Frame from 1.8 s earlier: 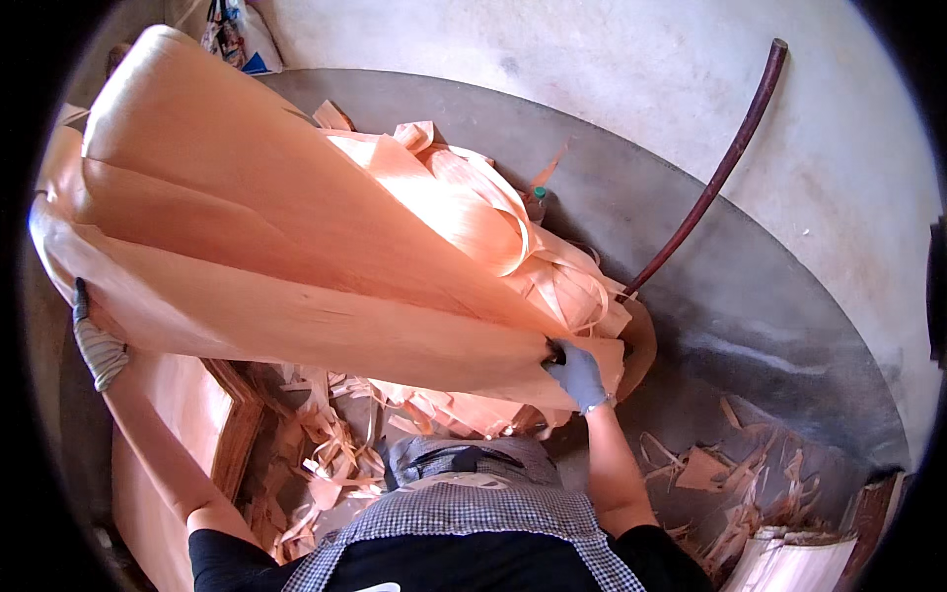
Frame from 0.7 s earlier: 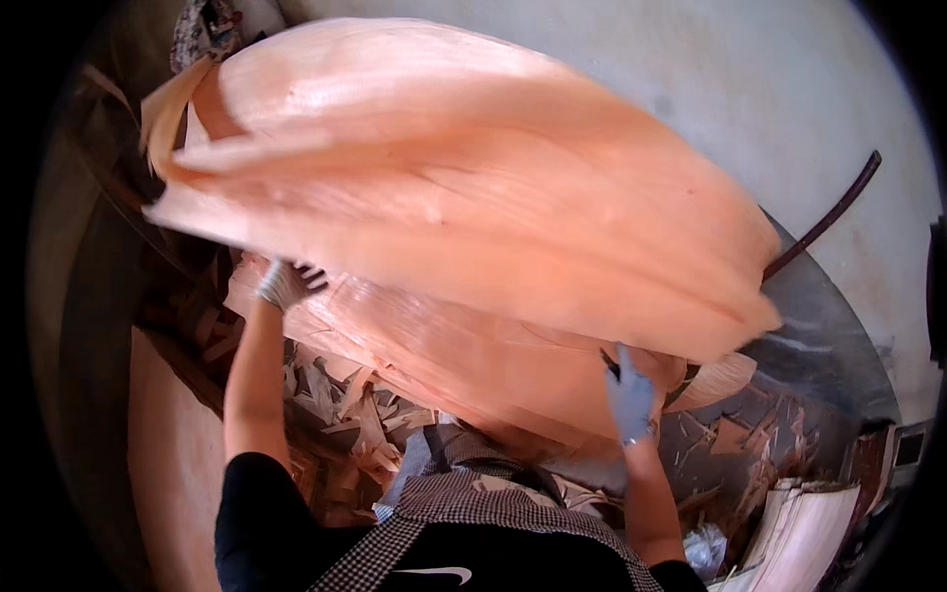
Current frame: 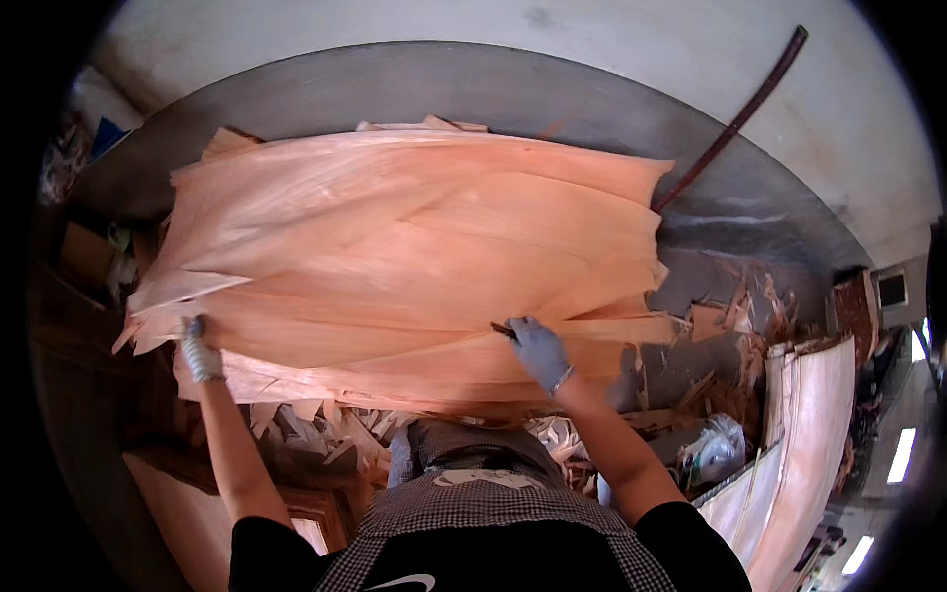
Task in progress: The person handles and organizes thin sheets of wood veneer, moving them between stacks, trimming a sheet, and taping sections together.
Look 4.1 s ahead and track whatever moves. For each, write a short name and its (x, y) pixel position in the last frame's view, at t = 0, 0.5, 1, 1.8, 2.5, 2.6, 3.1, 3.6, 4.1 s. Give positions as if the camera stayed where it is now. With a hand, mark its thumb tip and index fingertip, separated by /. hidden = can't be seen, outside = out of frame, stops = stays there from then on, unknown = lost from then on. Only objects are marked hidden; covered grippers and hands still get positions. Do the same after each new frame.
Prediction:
bundle of wood veneer sheets: (414, 252) (484, 150) stops
wide wood veneer sheet: hidden (428, 305) (461, 318) (529, 170) (584, 178) (569, 226) (521, 279) (485, 275) (529, 382)
small black knife: (505, 330) (538, 356) (572, 346) (610, 149) (653, 245) (660, 286) (641, 343) (692, 349) (807, 512)
left hand: (189, 318)/(198, 316) (288, 329)/(264, 288) (342, 277)/(334, 264) (417, 260)/(408, 193) (425, 286)/(428, 243) (439, 328)/(448, 272) (377, 303)/(379, 257) (347, 209)/(348, 206) (236, 130)/(236, 99)
right hand: (514, 339)/(513, 327) (530, 356)/(534, 356) (557, 349)/(554, 344) (609, 156)/(611, 142) (650, 235)/(650, 218) (652, 284)/(654, 269) (629, 346)/(623, 340) (676, 343)/(673, 338) (820, 508)/(822, 501)

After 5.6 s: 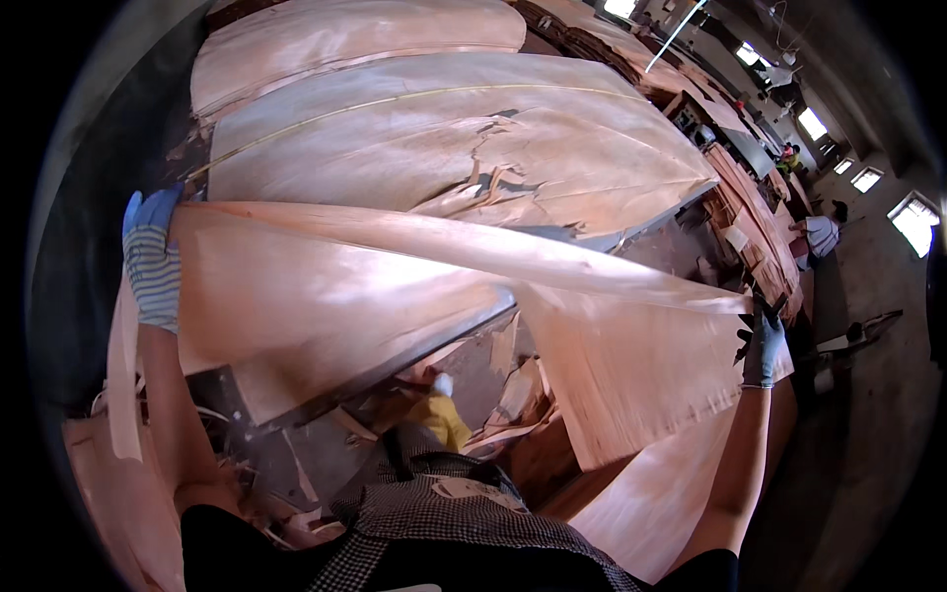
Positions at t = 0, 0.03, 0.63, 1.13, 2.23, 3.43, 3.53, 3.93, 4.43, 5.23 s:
wide wood veneer sheet: (459, 281) (465, 280) (464, 145) (479, 76) (486, 224) (500, 188) (491, 194) (493, 202) (477, 235) (476, 237)
small black knife: (772, 311) (773, 302) (750, 158) (723, 85) (653, 205) (679, 164) (668, 175) (652, 195) (650, 215) (653, 227)
left hand: (168, 229)/(171, 189) (179, 210)/(185, 171) (271, 40)/(274, 22) (269, 143)/(275, 94) (480, 296)/(471, 268) (459, 212)/(463, 189) (444, 239)/(446, 218) (437, 285)/(434, 267) (477, 308)/(461, 286) (563, 279)/(542, 259)
right hand: (760, 299)/(756, 293) (759, 289)/(755, 284) (708, 102)/(702, 101) (724, 75)/(724, 60) (644, 206)/(641, 206) (668, 161)/(665, 158) (656, 174)/(654, 172) (640, 197)/(638, 194) (642, 217)/(637, 217) (639, 220)/(636, 217)

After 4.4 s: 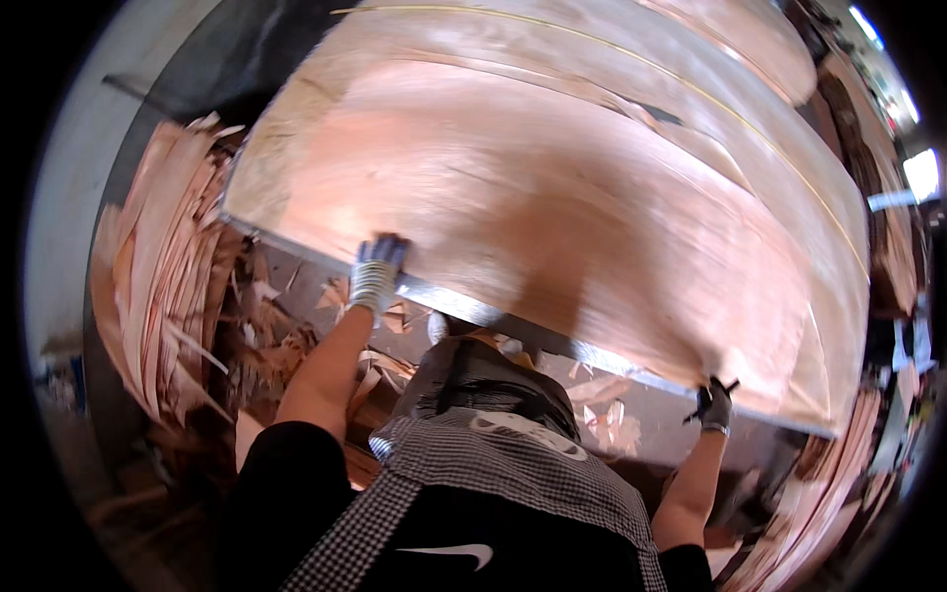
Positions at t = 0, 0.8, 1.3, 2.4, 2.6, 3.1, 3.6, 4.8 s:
small black knife: (725, 391) (722, 404) (720, 412) (571, 280) (484, 210) (390, 185) hidden (387, 151)
left hand: (400, 272)/(403, 242) (499, 335)/(500, 294) (515, 311)/(524, 269) (499, 236)/(501, 203) (437, 188)/(429, 159) (323, 199)/(313, 176) (351, 178)/(350, 153) (367, 166)/(354, 128)
right hand: (715, 382)/(714, 376) (719, 380)/(721, 375) (724, 400)/(725, 396) (577, 293)/(570, 285) (484, 230)/(491, 235) (381, 186)/(384, 187) (363, 175)/(374, 171) (397, 154)/(402, 151)

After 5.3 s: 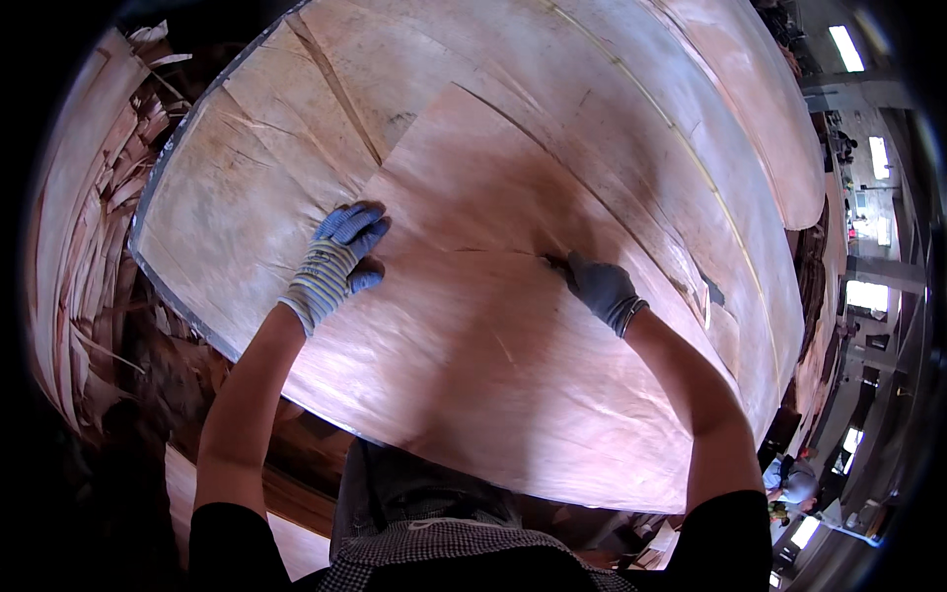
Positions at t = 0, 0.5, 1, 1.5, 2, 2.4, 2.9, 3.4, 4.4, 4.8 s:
small black knife: (556, 263) (496, 199) (490, 194) (664, 293) (684, 447) (664, 445) (697, 431) (652, 460) (693, 488) (698, 490)
left hand: (375, 269)/(385, 224) (478, 188)/(490, 151) (494, 211)/(493, 152) (618, 281)/(634, 263) (624, 281)/(631, 259) (650, 445)/(663, 429) (647, 442)/(658, 429) stops
right hand: (554, 267)/(556, 259) (500, 228)/(508, 223) (511, 208)/(515, 205) (665, 299)/(664, 291) (685, 454)/(685, 445) (666, 452)/(665, 444) (699, 436)/(702, 432) (651, 470)/(655, 458) (691, 486)/(688, 491) (692, 486)/(691, 491)

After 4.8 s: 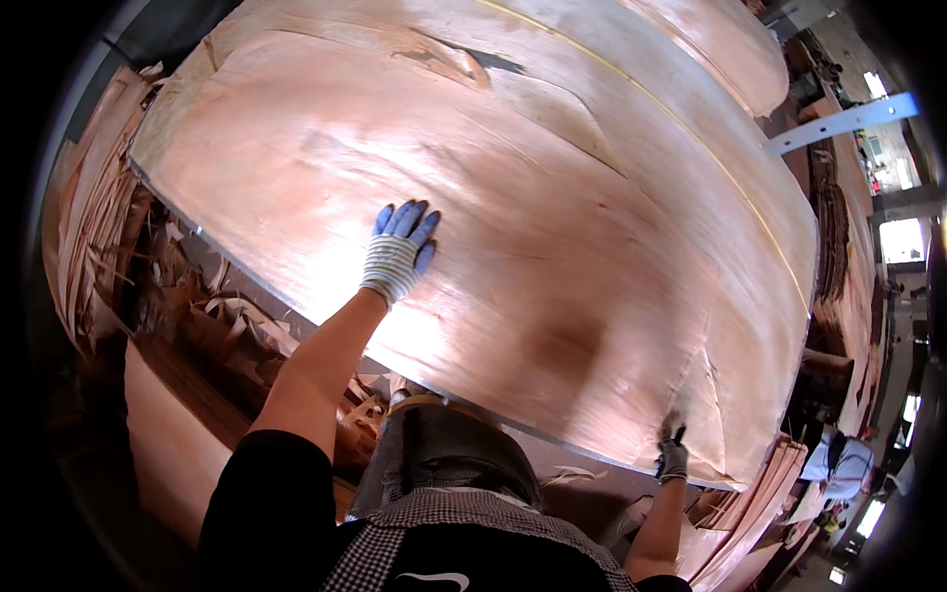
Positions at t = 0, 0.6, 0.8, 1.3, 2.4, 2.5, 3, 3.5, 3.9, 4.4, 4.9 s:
small black knife: (678, 437) (670, 423) (734, 381) (670, 311) (455, 277) (365, 290) (221, 241) (207, 217) (237, 214) (204, 175) (125, 136)
wood veneer offcut: hidden (596, 350) (623, 338) (592, 234) (558, 189) (534, 165) (240, 34) (56, 245) (62, 388) (58, 262) hidden
left hand: (430, 242)/(435, 214) (427, 241)/(434, 213) (422, 240)/(431, 213) (424, 243)/(430, 214) (408, 273)/(435, 236) (339, 262)/(377, 235) (72, 139)/(85, 122) unknown
right hand: (665, 429)/(666, 438) (663, 426)/(664, 429) (726, 387)/(720, 392) (658, 330)/(655, 324) (455, 298)/(445, 276) (350, 290)/(341, 270) (221, 247)/(219, 239) (210, 221)/(218, 217) (238, 224)/(239, 217) (201, 183)/(205, 177) (124, 138)/(125, 135)

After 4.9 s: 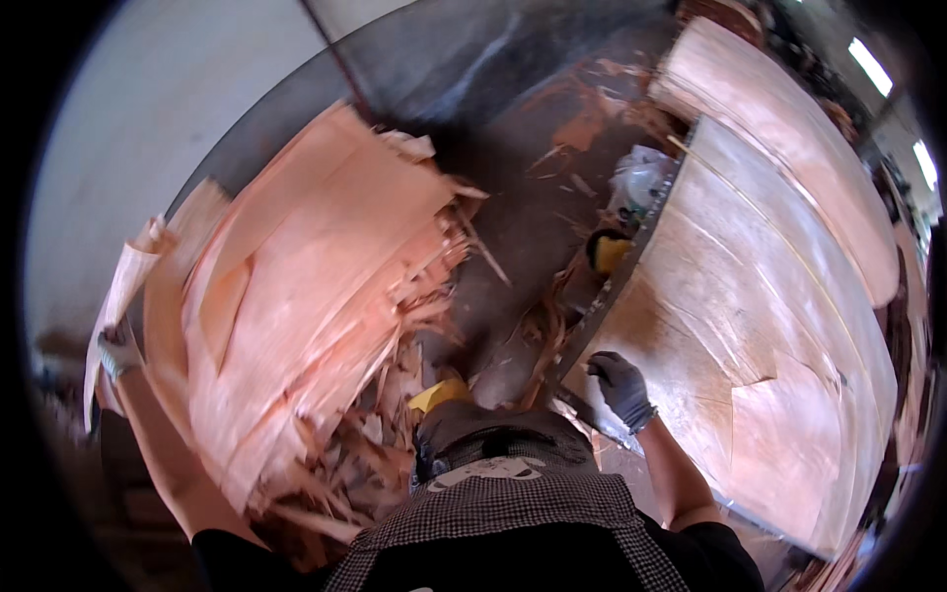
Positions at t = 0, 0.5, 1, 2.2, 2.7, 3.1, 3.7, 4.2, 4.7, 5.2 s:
small black knife: (595, 370) (578, 356) (577, 295) (604, 178) (574, 244) (585, 253) hidden hidden (655, 537) (714, 498)
wood veneer offcut: (130, 281) (212, 217) (212, 217) hidden hidden hidden hidden hidden hidden hidden
white tape strip: hidden hidden hidden (626, 178) (582, 175) (572, 235) (509, 359) (424, 546) (654, 527) (718, 447)
left hand: (106, 320)/(111, 315) (297, 152)/(312, 158) (577, 188)/(574, 188) (593, 172)/(594, 182) (596, 157)/(593, 166) (576, 224)/(581, 231) (579, 258)/(585, 270) (549, 429)/(561, 436) (648, 528)/(653, 523) (711, 394)/(731, 375)
right hand: (599, 376)/(593, 366) (583, 356)/(578, 347) (579, 301)/(584, 298) (602, 174)/(603, 180) (565, 236)/(567, 236) (585, 249)/(583, 254) (398, 470)/(392, 470) (483, 540)/(481, 545) (657, 531)/(660, 524) (723, 491)/(720, 490)

